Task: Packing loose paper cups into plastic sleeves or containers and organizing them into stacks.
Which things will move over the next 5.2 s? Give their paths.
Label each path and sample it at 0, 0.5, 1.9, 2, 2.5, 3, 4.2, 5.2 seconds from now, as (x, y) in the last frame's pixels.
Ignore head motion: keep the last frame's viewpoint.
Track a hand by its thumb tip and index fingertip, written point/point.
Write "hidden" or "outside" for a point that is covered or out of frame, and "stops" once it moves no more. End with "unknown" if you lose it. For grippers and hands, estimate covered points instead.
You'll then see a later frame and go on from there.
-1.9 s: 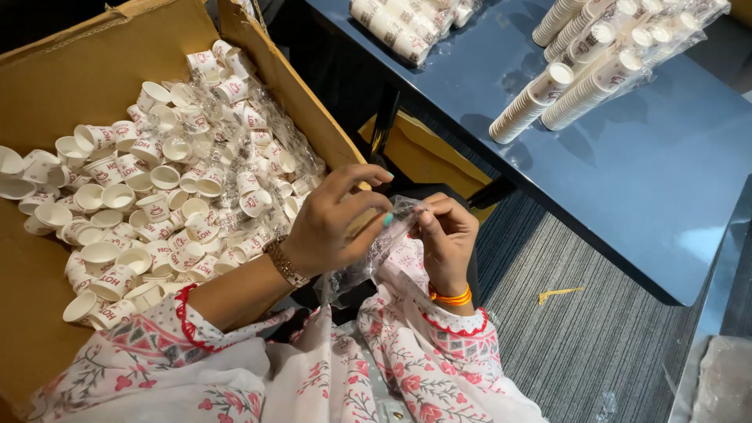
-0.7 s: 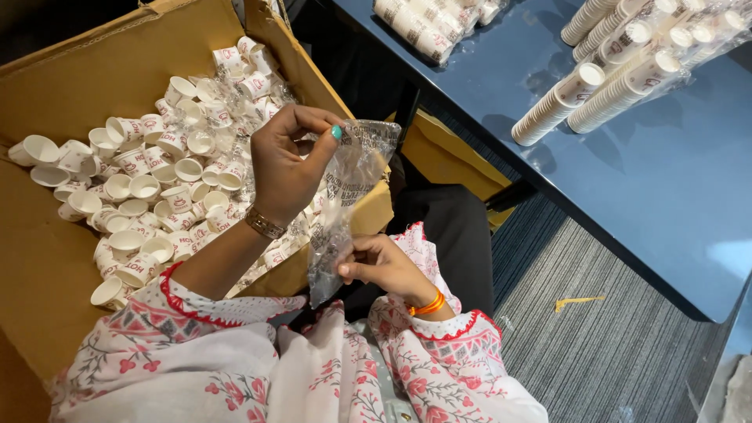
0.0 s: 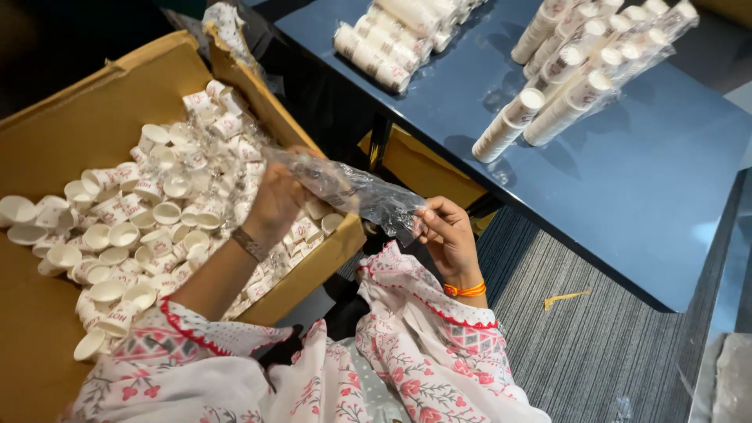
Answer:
clear plastic sleeve: (350, 192) (405, 265) (570, 78) (566, 79) (505, 101) (528, 155) (434, 272) (432, 261)
tall stack of paper cups: (506, 125) (506, 125) (506, 125) (506, 125) (493, 104) (523, 139) (453, 262) (455, 260)
left hand: (310, 179)/(312, 155) (442, 195)/(452, 194) (481, 83)/(482, 87) (480, 83)/(481, 87) (460, 118)/(457, 120) (472, 135)/(470, 140) (459, 199)/(462, 214) (465, 231)/(464, 221)
right hand: (427, 213)/(422, 213) (456, 191)/(453, 190) (514, 112)/(524, 88) (509, 115)/(512, 90) (489, 133)/(490, 127) (496, 157)/(501, 155) (475, 240)/(480, 232) (475, 258)/(473, 250)

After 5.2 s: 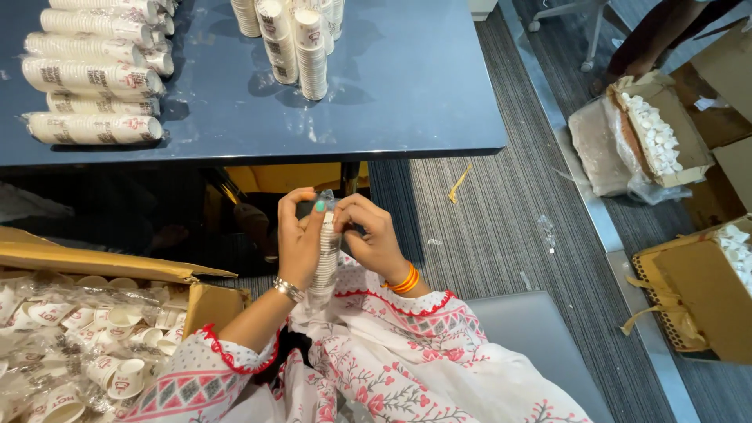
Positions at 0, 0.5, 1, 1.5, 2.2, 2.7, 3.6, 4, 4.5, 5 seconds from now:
clear plastic sleeve: (322, 261) (347, 271) (326, 260) (325, 71) (308, 38) (305, 29) (297, 46) stops
tall stack of paper cups: (323, 258) (347, 271) (324, 260) (322, 71) (306, 38) (303, 28) (297, 46) stops
left hand: (327, 213)/(320, 206) (345, 220)/(333, 212) (300, 198)/(313, 202) (270, 189)/(281, 182) (277, 195)/(284, 189) (312, 211)/(289, 189) (352, 333)/(359, 291) (264, 349)/(264, 330) (185, 398)/(160, 406) (185, 400)/(175, 398)
right hand: (350, 231)/(341, 227) (347, 210)/(339, 206) (306, 244)/(295, 205) (303, 105)/(325, 96) (286, 74)/(308, 63) (294, 73)/(315, 48) (372, 126)/(365, 116) (202, 289)/(190, 285) (125, 362)/(77, 373) (114, 374)/(83, 375)

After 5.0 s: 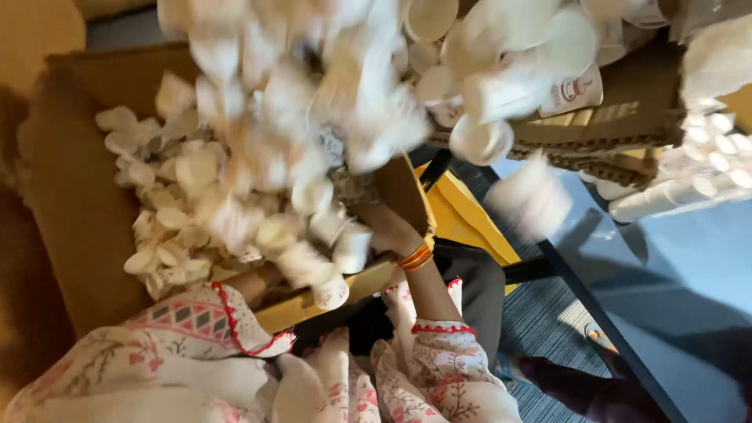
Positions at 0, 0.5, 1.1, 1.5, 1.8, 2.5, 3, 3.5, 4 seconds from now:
short stack of paper cups: hidden hidden hidden hidden hidden (345, 235) (341, 238) (339, 243) (348, 215)
left hand: (331, 290)/(324, 278) (326, 277)/(329, 271) (330, 253)/(334, 239) (331, 258)/(339, 251) (333, 256)/(337, 252) (337, 236)/(327, 215) (333, 236)/(345, 232) (333, 236)/(325, 252) (350, 293)/(345, 286)
right hand: (352, 242)/(342, 221) (362, 275)/(348, 260) (359, 252)/(350, 244) (325, 260)/(323, 225) (334, 250)/(337, 229) (348, 231)/(336, 205) (351, 213)/(350, 202) (331, 262)/(324, 235) (337, 224)/(344, 208)

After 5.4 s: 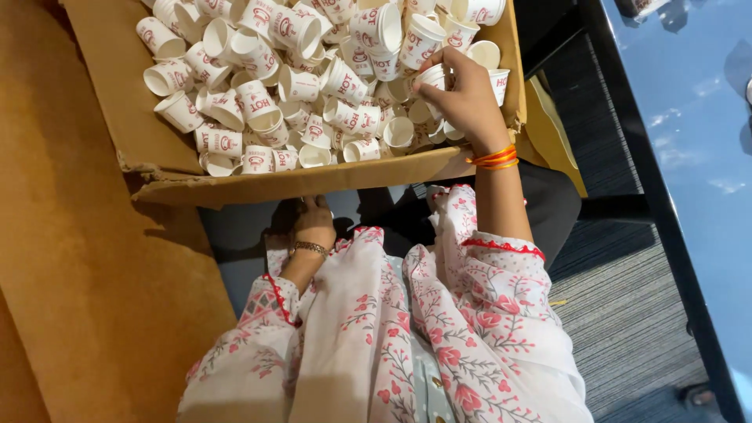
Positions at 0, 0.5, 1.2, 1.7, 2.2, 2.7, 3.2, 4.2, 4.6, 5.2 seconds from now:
short stack of paper cups: (431, 86) (432, 79) (435, 74) (440, 74) (438, 78) (431, 79) (428, 68) (386, 90) (377, 85) (368, 76)
white printed paper cup: hidden hidden hidden (375, 192) (427, 180) hidden hidden hidden hidden hidden
left hand: (323, 222)/(319, 195) (311, 219)/(316, 191) (362, 139)/(343, 86) (352, 212)/(348, 199) (421, 203)/(436, 195) (447, 234)/(445, 225) (423, 68)/(423, 11) (407, 107)/(399, 63) (403, 101)/(388, 33) (393, 80)/(394, 45)
right hand: (415, 87)/(427, 73) (415, 82)/(430, 65) (420, 76)/(434, 60) (426, 80)/(440, 63) (424, 80)/(440, 70) (415, 85)/(431, 70) (424, 81)/(438, 40) (403, 95)/(395, 72) (431, 68)/(441, 66) (402, 140)/(411, 101)

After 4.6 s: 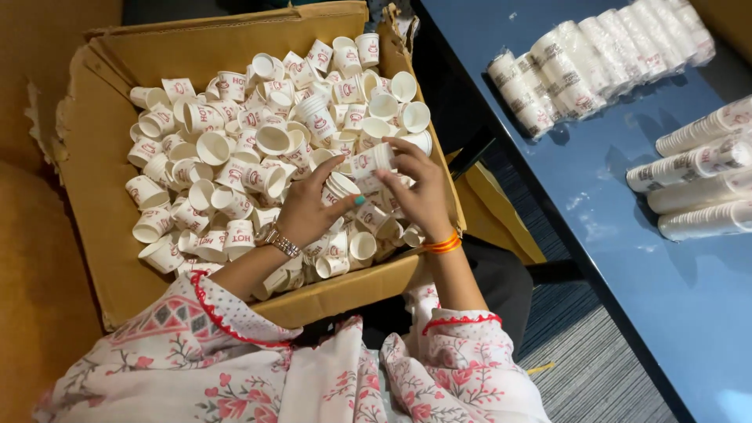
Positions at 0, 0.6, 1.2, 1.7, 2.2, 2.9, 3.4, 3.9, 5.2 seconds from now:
short stack of paper cups: (336, 192) (329, 185) (330, 187) (336, 193) (321, 186) (332, 199) (335, 198) (333, 198) (339, 202)
white printed paper cup: hidden hidden (372, 174) (350, 175) hidden hidden hidden hidden hidden
white printed paper cup: (415, 145) (415, 145) (415, 145) (415, 145) (415, 145) (415, 145) (376, 163) (351, 177) hidden
left hand: (358, 201)/(341, 156) (348, 187)/(347, 163) (350, 191)/(342, 170) (332, 174)/(351, 175) (314, 160)/(335, 167) (330, 172)/(348, 178) (339, 179)/(349, 180) (343, 183)/(343, 163) (347, 195)/(354, 178)
right hand: (375, 177)/(382, 175) (362, 231)/(365, 201) (370, 183)/(381, 160) (366, 190)/(363, 170) (358, 191)/(363, 183) (383, 183)/(378, 176) (392, 175)/(388, 165) (368, 200)/(374, 190) (405, 199)/(412, 201)

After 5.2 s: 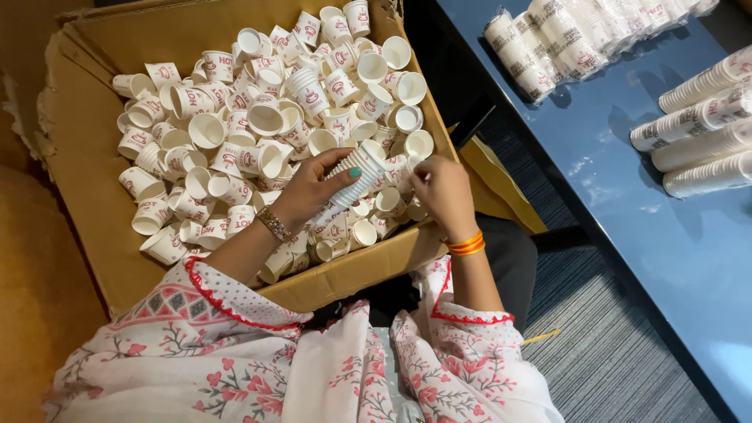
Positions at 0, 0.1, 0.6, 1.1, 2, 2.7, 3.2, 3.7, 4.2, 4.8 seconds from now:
short stack of paper cups: (347, 182) (348, 186) (352, 187) (348, 184) (347, 174) (338, 177) (351, 172) (336, 172) (318, 157) (342, 168)
white printed paper cup: (402, 174) (402, 164) (378, 167) hidden hidden hidden hidden hidden hidden hidden
left hand: (355, 174)/(360, 156) (357, 177)/(363, 159) (359, 183)/(361, 162) (356, 184)/(355, 159) (360, 175)/(363, 141) (355, 166)/(357, 133) (366, 187)/(361, 126) (351, 159)/(339, 105) (326, 133)/(307, 89) (357, 166)/(347, 113)
right hand: (414, 175)/(421, 177) (414, 163)/(418, 164) (403, 161)/(405, 160) (419, 153)/(420, 142) (412, 138)/(398, 99) (399, 118)/(391, 79) (400, 157)/(391, 148) (362, 107)/(348, 99) (349, 108)/(347, 96) (399, 132)/(391, 125)

